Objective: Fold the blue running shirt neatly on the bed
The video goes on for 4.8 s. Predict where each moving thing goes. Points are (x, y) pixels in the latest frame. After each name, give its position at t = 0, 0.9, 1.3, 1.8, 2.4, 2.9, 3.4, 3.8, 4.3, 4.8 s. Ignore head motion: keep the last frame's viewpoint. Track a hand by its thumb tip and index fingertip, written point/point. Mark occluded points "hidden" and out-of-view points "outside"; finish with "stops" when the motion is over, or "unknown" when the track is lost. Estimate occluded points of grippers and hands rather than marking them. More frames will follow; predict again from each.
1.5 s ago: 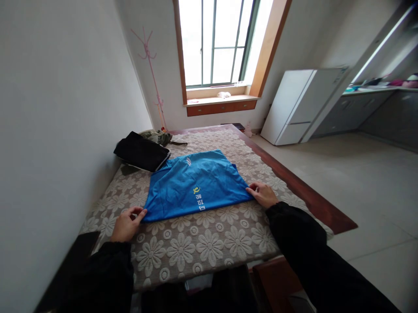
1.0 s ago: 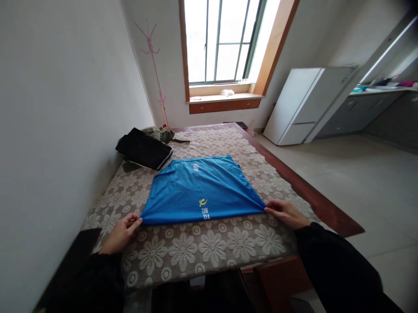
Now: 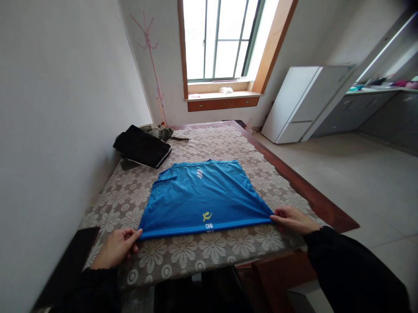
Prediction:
blue running shirt: (202, 198) (206, 209) (208, 213) (207, 221) (205, 216) (205, 217) (204, 219) (206, 215) stops
left hand: (147, 231)/(138, 244) (200, 242)/(200, 219) (171, 253)/(166, 227) (195, 216)/(194, 201) (192, 216)/(190, 198) (188, 211)/(188, 207) (196, 188)/(191, 178) (185, 187)/(180, 176) (175, 187)/(171, 176) (175, 187)/(170, 177)
right hand: (267, 218)/(277, 225) (204, 241)/(200, 218) (256, 235)/(251, 213) (211, 198)/(206, 191) (201, 189)/(201, 186) (200, 190)/(199, 186) (199, 185)/(200, 177) (218, 180)/(220, 171) (224, 179)/(224, 170) (223, 178)/(224, 169)

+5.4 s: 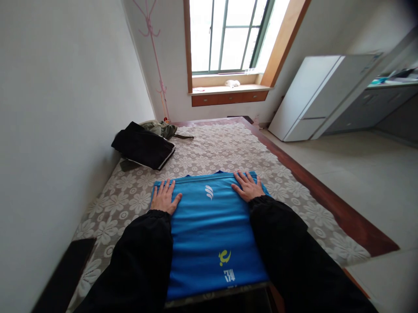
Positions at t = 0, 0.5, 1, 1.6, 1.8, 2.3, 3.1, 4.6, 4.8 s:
left hand: (179, 194)/(174, 181) (179, 194)/(174, 182) (179, 194)/(174, 182) (179, 194)/(174, 181) (179, 194)/(174, 181) (178, 194)/(172, 184) (178, 195)/(174, 184) (207, 292)/(212, 265) (201, 299)/(208, 299)

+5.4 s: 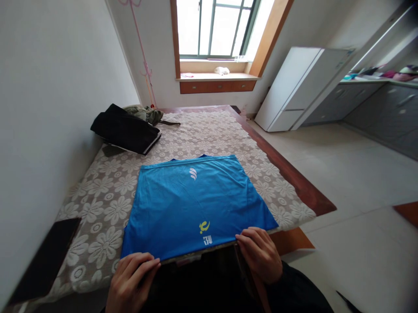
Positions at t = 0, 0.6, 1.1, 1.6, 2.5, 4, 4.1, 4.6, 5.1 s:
left hand: (154, 264)/(159, 263) (179, 264)/(186, 255) (177, 257)/(181, 257) (143, 267)/(145, 263) (178, 250)/(182, 251) (120, 268)/(126, 256) (119, 267)/(126, 256) (118, 265)/(127, 257) (112, 260)/(113, 255)
right hand: (242, 241)/(236, 238) (199, 264)/(190, 257) (222, 245)/(218, 245) (268, 232)/(265, 232) (209, 242)/(207, 246) (278, 225)/(270, 219) (277, 224)/(269, 219) (276, 221)/(269, 218) (289, 216)/(283, 215)

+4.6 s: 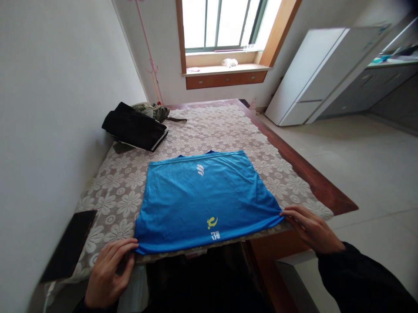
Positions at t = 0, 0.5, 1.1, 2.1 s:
blue running shirt: (206, 198) (206, 198) (209, 215) (203, 186)
left hand: (130, 255)/(138, 248) (125, 250)/(125, 246) (104, 266)/(111, 261) (149, 174)/(148, 171)
right hand: (288, 220)/(280, 217) (303, 215)/(296, 214) (312, 225)/(303, 222) (251, 164)/(254, 160)

